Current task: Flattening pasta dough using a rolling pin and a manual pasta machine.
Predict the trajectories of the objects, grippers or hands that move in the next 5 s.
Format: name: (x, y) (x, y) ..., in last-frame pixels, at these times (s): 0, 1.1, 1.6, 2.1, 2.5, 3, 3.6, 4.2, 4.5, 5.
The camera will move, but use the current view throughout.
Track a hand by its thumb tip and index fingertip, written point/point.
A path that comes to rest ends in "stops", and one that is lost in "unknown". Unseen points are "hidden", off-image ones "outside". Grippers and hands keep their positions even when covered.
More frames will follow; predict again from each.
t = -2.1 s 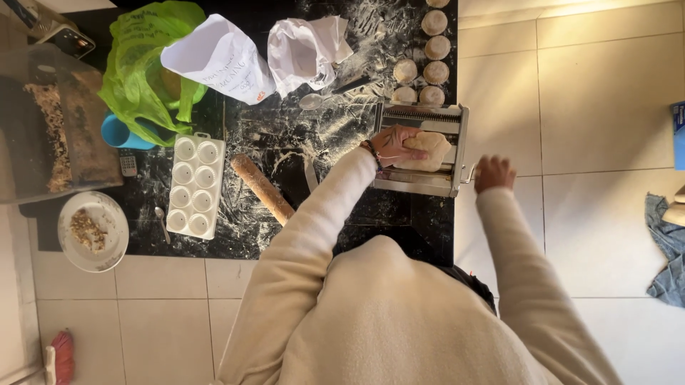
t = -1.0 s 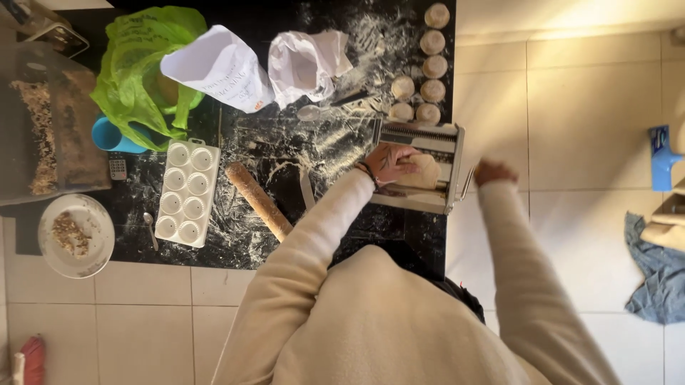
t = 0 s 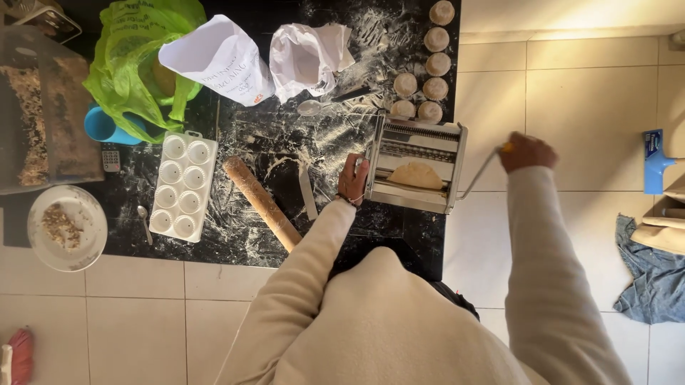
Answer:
pale pasta dough sheet: (415, 176) (413, 182) (413, 186) hidden hidden hidden hidden hidden (414, 205) (400, 224)
pasta machine crank with orange grip: (505, 149) (508, 149) (471, 254) (525, 174) (527, 169) stops
left hand: (364, 162)/(364, 160) (367, 167)/(363, 155) (368, 166)/(362, 157) (366, 165)/(364, 164) (359, 166)/(362, 170) (359, 154)/(360, 163) (339, 165)/(358, 187) (378, 189)/(382, 196) (395, 200)/(407, 211) (402, 229)/(399, 222)
right hand: (502, 147)/(511, 147) (510, 142)/(512, 144) (466, 262)/(470, 257) (513, 171)/(541, 148) (524, 230)/(548, 203) (520, 235)/(528, 211) (448, 224)/(454, 213) (424, 198)/(432, 190) (418, 213)/(420, 217) (410, 219)/(405, 221)

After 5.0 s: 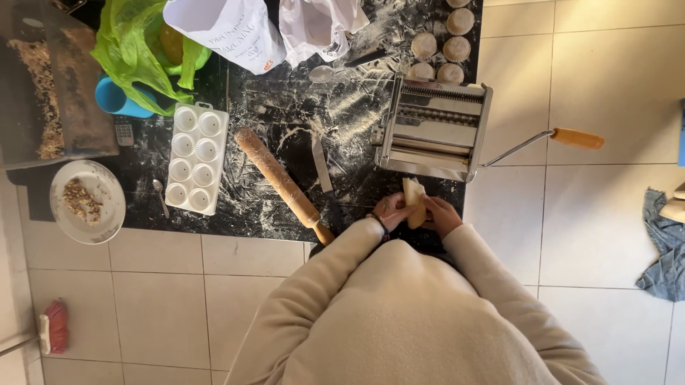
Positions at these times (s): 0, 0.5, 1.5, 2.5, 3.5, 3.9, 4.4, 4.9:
pale pasta dough sheet: (414, 202) (412, 204) (441, 170) (446, 139) (447, 144) (444, 144) (437, 138) (429, 141)
pasta machine crank with orange grip: (561, 135) (561, 135) (561, 135) (556, 147) (496, 164) (489, 236) (553, 165) (499, 152)
left hand: (416, 207)/(413, 200) (411, 211)/(412, 200) (433, 175)/(448, 159) (439, 138)/(440, 136) (442, 147)/(439, 145) (439, 143)/(439, 142) (436, 136)/(423, 142) (429, 131)/(413, 123)
right hand: (424, 197)/(419, 199) (424, 203)/(430, 201) (467, 141)/(466, 122) (547, 142)/(557, 139) (487, 162)/(495, 159) (483, 234)/(490, 235) (557, 156)/(558, 171) (501, 148)/(503, 152)

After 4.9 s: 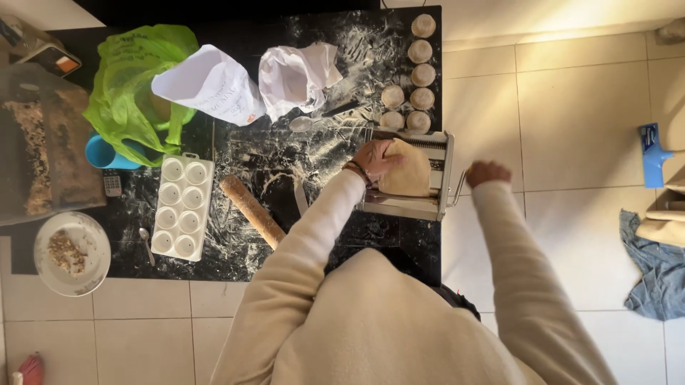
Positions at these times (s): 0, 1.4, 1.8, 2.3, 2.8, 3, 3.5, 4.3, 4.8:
pasta machine crank with orange grip: (472, 173) (479, 166) (463, 231) (510, 231) (504, 141) (483, 143) (468, 246) (487, 147) (472, 243)
left hand: (404, 160)/(390, 153) (405, 170)/(391, 163) (398, 183)/(393, 157) (390, 183)/(386, 165) (380, 158)/(379, 137) (393, 207)/(377, 147) (393, 210)/(380, 148) (392, 213)/(382, 154) (397, 210)/(384, 151)
right hand: (474, 170)/(477, 173) (477, 160)/(484, 165) (459, 231)/(462, 230) (506, 228)/(514, 232) (504, 140)/(510, 144) (487, 140)/(489, 144) (464, 248)/(469, 248) (488, 145)/(493, 149) (468, 250)/(470, 244)

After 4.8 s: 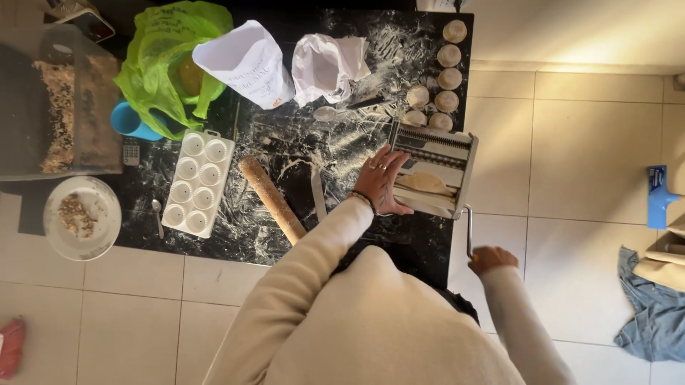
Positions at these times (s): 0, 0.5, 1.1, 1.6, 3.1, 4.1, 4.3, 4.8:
pasta machine crank with orange grip: (476, 257) (533, 197) (467, 236) (533, 188) (469, 265) (484, 252) stops
left hand: (411, 214)/(406, 154) (412, 211)/(408, 154) (411, 210)/(406, 149) (415, 210)/(408, 152) (363, 173)/(368, 170) (364, 158)/(364, 156) (363, 158)/(363, 155) (367, 160)/(369, 165)
right hand: (471, 264)/(474, 257) (517, 201)/(536, 196) (464, 235)/(468, 237) (529, 177)/(538, 187) (451, 289)/(469, 268) (473, 274)/(483, 253) (478, 272)/(487, 252) (482, 269)/(491, 249)

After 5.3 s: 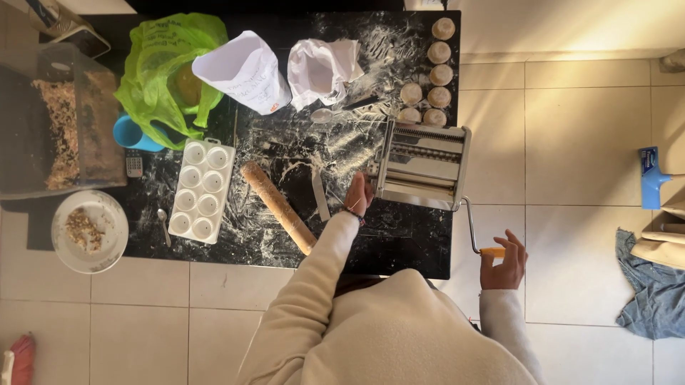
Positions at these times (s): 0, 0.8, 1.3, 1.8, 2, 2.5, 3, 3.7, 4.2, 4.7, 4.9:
pale pasta dough sheet: hidden hidden hidden hidden (418, 204) (408, 209) (406, 213) (382, 220) (370, 240) (383, 209) (399, 215)
left hand: (358, 174)/(366, 191) (389, 193)/(375, 187) (398, 197)/(386, 191) (393, 197)/(377, 189) (394, 198)/(375, 182) (395, 215)/(389, 207) (396, 228)/(393, 213) (381, 216)/(382, 209) (375, 246)/(375, 238) (393, 184)/(394, 160) (397, 168)/(412, 170)
right hand: (490, 255)/(496, 243) (422, 203)/(428, 202) (420, 203)/(426, 203) (420, 204)/(430, 194) (417, 212)/(424, 209) (412, 219)/(421, 218) (403, 232)/(409, 229) (410, 226)/(410, 210) (387, 253)/(371, 206) (395, 219)/(377, 199) (411, 210)/(388, 198)

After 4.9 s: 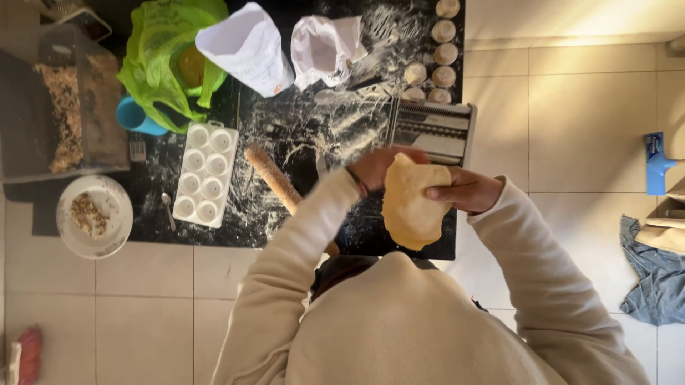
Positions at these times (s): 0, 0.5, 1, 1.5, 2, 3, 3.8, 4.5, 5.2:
pale pasta dough sheet: (414, 201) (424, 141) (427, 135) (436, 134) (438, 133) (441, 137) stops
left hand: (413, 153)/(427, 155) (410, 114)/(436, 116) (412, 97)/(434, 104) (416, 100)/(436, 112) (405, 78)/(444, 114) (413, 89)/(441, 108) (413, 89)/(444, 117) (415, 91)/(443, 116) (413, 100)/(438, 124)
right hand: (428, 195)/(404, 183) (456, 115)/(443, 113) (428, 177)/(427, 166) (436, 167)/(435, 158) (437, 168)/(438, 157) (493, 228)/(504, 220) (452, 181)/(450, 173) (451, 212)/(448, 207) (490, 216)/(503, 234)

